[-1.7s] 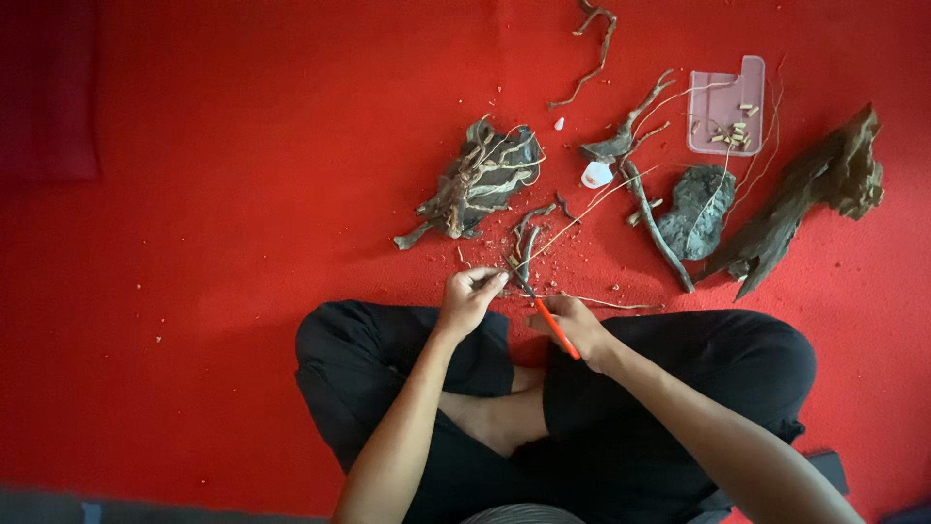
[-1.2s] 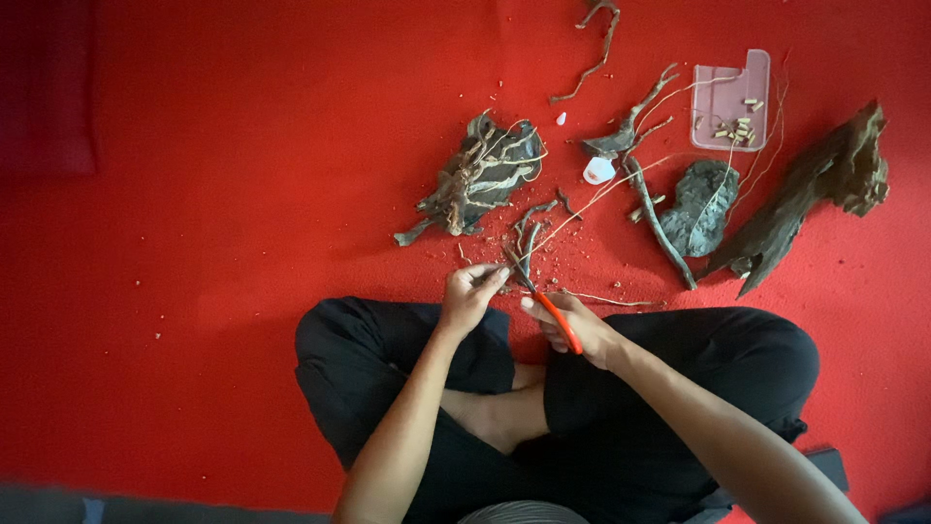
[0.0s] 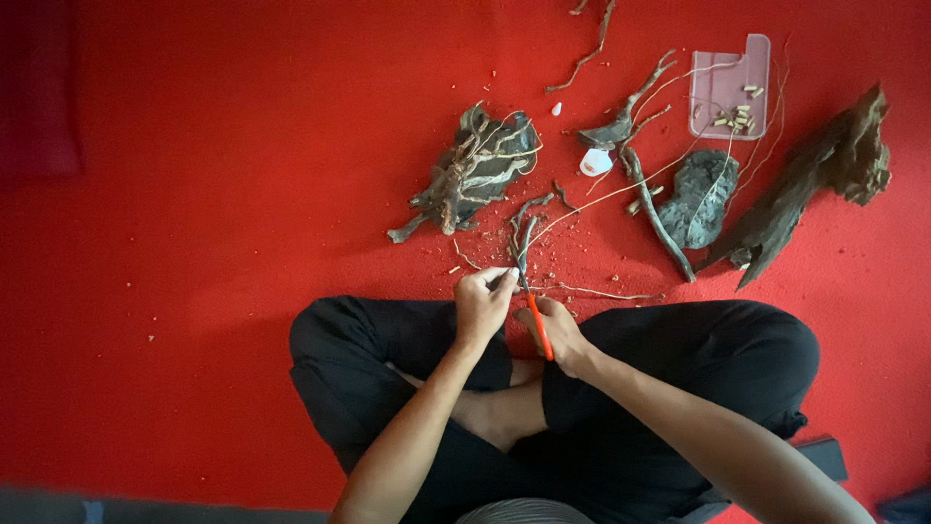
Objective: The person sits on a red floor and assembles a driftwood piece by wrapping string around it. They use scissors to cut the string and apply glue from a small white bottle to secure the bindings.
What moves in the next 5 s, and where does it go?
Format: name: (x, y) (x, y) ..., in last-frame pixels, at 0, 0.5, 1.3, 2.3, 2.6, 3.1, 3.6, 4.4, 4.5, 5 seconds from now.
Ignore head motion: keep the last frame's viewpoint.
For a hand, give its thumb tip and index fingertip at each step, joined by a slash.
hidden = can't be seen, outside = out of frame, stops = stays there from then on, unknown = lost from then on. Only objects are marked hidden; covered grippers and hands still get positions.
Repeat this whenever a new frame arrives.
red-handled scissors: (534, 309) (543, 283) (557, 244) stops
long thin tan root strand: (608, 195) (661, 176) stops
short thin root piece: hidden (501, 275) hidden hidden hidden hidden hidden hidden hidden (480, 240)
left hand: (514, 272)/(519, 274) (512, 272)/(518, 272) (456, 222)/(451, 216) (458, 220)/(450, 210) (459, 218)/(451, 210) (461, 217)/(454, 208) (465, 209)/(459, 205) (463, 213)/(458, 213) (463, 211)/(460, 213) (474, 232)/(474, 227)
right hand: (518, 315)/(524, 318) (517, 293)/(530, 297) (550, 262)/(564, 261) (548, 262)/(563, 260) (549, 263)/(564, 259) (550, 261)/(565, 256) (554, 261)/(570, 258) (551, 265)/(577, 256) (551, 266)/(578, 257) (505, 265)/(513, 246)

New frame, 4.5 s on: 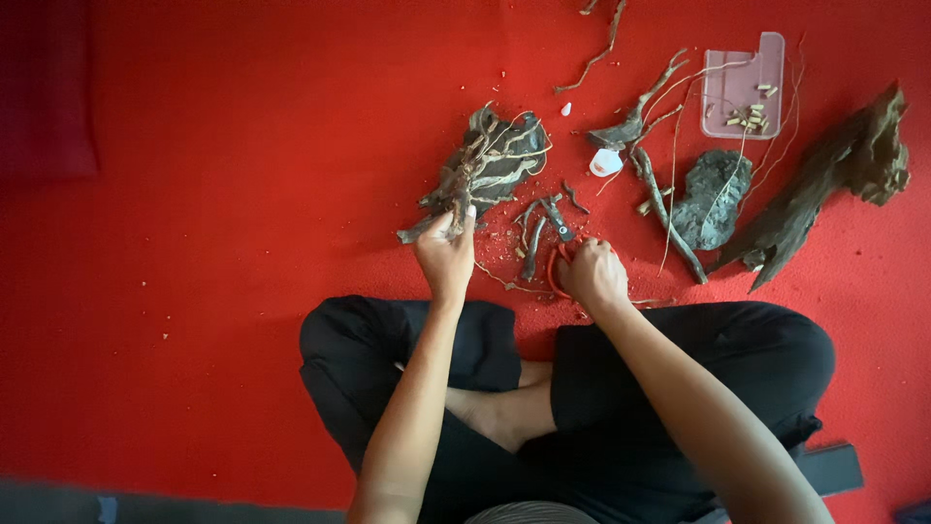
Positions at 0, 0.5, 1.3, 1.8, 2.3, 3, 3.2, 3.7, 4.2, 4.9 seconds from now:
short thin root piece: hidden (489, 240) (499, 275) (508, 294) (507, 284) (500, 262) (501, 274) (501, 277) (508, 267) (507, 271)
left hand: (472, 212)/(469, 213) (482, 232)/(483, 227) (497, 250)/(506, 263) (511, 277)/(513, 286) (499, 259)/(505, 274) (486, 243)/(499, 257) (496, 248)/(503, 267) (487, 247)/(500, 265) (503, 253)/(512, 264) (496, 254)/(505, 270)
right hand: (560, 267)/(587, 258) (514, 265)/(522, 247) (510, 284)/(514, 289) (520, 304)/(526, 315) (521, 290)/(530, 301) (521, 273)/(514, 269) (519, 275)/(512, 279) (513, 283)/(511, 276) (513, 273)/(507, 272) (518, 275)/(516, 277)

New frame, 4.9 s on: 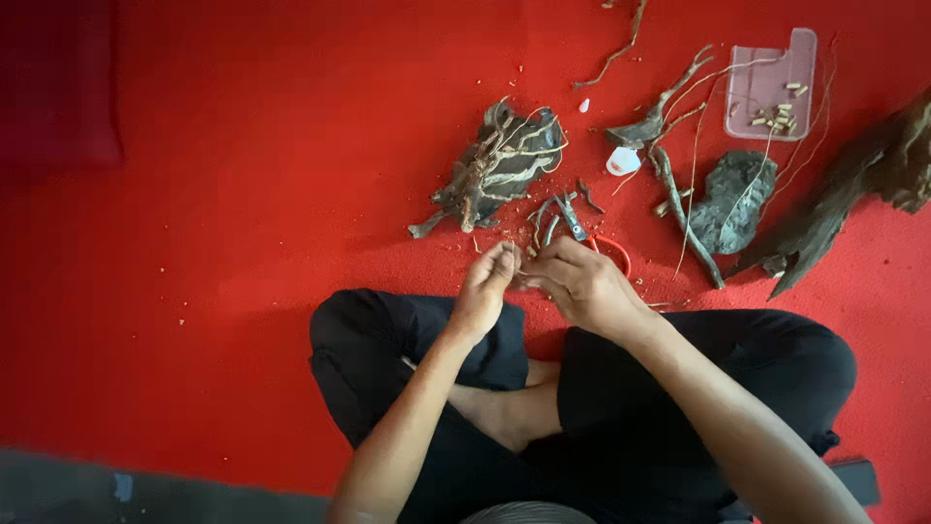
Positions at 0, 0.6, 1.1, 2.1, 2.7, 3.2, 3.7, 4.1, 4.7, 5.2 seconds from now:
short thin root piece: (519, 269) (516, 270) (507, 256) (536, 242) (541, 243) (543, 242) (524, 209) (494, 198) stops
left hand: (508, 252)/(517, 268) (505, 255)/(511, 264) (497, 245)/(504, 254) (480, 216)/(470, 233) (480, 212)/(470, 232) (483, 211)/(473, 234) (481, 211)/(470, 232) (477, 217)/(471, 234) (474, 217)/(471, 232) (471, 220)/(472, 225)
right hand: (529, 274)/(527, 276) (532, 276)/(533, 284) (520, 268)/(517, 268) (529, 253)/(527, 238) (530, 250)/(527, 237) (533, 248)/(528, 236) (517, 222)/(518, 209) (486, 201)/(486, 190) (484, 201)/(480, 191) (483, 200)/(477, 189)

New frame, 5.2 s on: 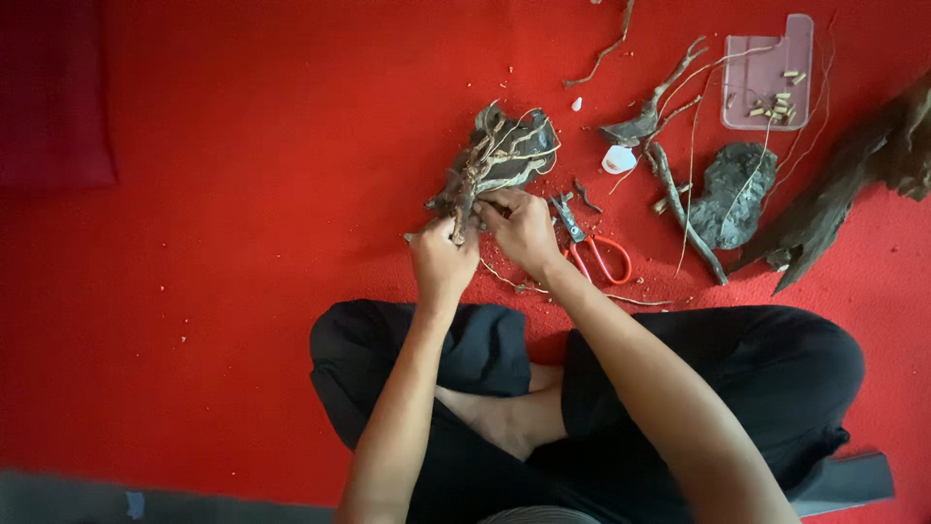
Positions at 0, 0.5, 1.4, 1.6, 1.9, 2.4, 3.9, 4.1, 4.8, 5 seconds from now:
driftwood and root sculpture on stone base: (495, 162) (495, 159) (475, 135) (475, 139) (471, 143) (474, 156) (477, 150) stops
left hand: (467, 227)/(467, 231) (463, 205)/(466, 178) (458, 87)/(457, 63) (456, 89)/(450, 64) (455, 96)/(450, 63) (426, 180)/(423, 171) (466, 180)/(474, 179) (466, 178)/(473, 176) (468, 182)/(470, 182) (469, 188)/(470, 185)
right hand: (477, 206)/(471, 195) (475, 202)/(469, 194) (469, 130)/(491, 138) (490, 139)/(476, 136) (478, 138)/(478, 145) (482, 162)/(477, 161) (490, 158)/(485, 155) (487, 161)/(482, 159) (491, 162)/(484, 155) (523, 158)/(519, 157)

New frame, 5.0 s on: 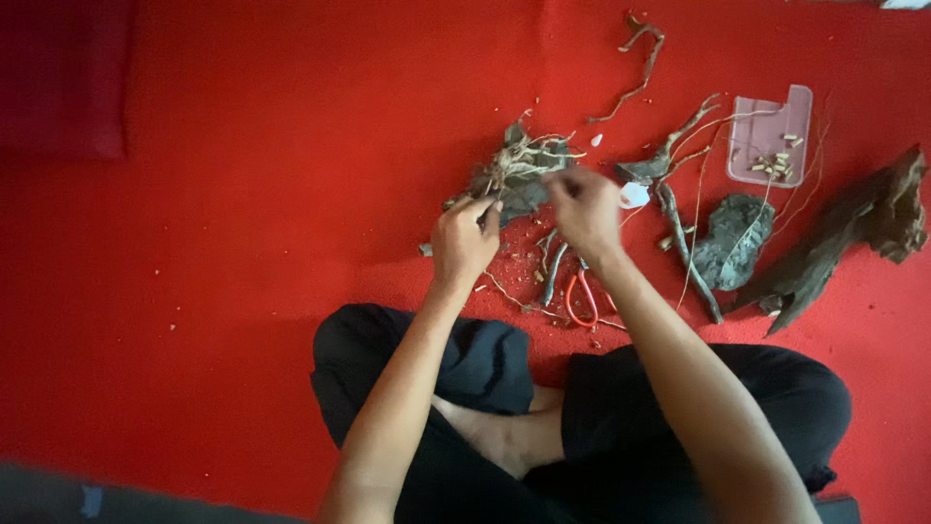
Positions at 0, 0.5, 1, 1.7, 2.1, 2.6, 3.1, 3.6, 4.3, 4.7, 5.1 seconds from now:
small white glue bottle: (634, 194) (632, 193) (632, 194) (542, 209) (535, 200) (533, 198) (530, 199) (530, 198) (531, 198) (537, 198) (573, 194)
right hand: (549, 182)/(545, 180) (625, 203)/(653, 177) (625, 200)/(642, 187) (540, 223)/(545, 201) (540, 213)/(542, 191) (538, 212)/(539, 189) (533, 212)/(537, 189) (532, 212)/(536, 191) (534, 213)/(538, 189) (540, 212)/(542, 188) (568, 209)/(583, 189)

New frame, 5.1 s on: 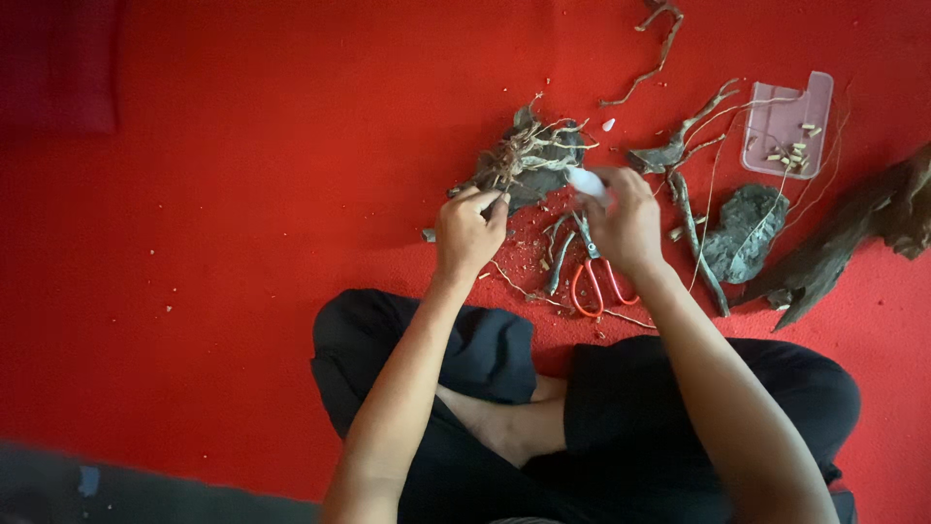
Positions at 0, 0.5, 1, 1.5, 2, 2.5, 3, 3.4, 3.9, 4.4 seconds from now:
small white glue bottle: (585, 182) (629, 183) (628, 189) stops
driftwood and root sculpture on stone base: (521, 160) (522, 160) (523, 161) (524, 160) (522, 161) (520, 168) (521, 169) (521, 171) (534, 166) (539, 181)
left hand: (503, 199)/(503, 195) (501, 198)/(502, 194) (501, 198)/(502, 193) (502, 197)/(502, 195) (501, 199)/(502, 196) (500, 220)/(496, 215) (500, 225)/(498, 221) (482, 234)/(483, 224) (511, 198)/(534, 188) (541, 165)/(542, 146)
right hand: (577, 197)/(594, 176) (617, 190)/(641, 178) (620, 195)/(641, 188) (617, 197)/(640, 187) (616, 196)/(640, 185) (615, 196)/(639, 185) (616, 205)/(641, 186) (551, 241)/(552, 240) (521, 250)/(529, 250) (557, 242)/(554, 242)

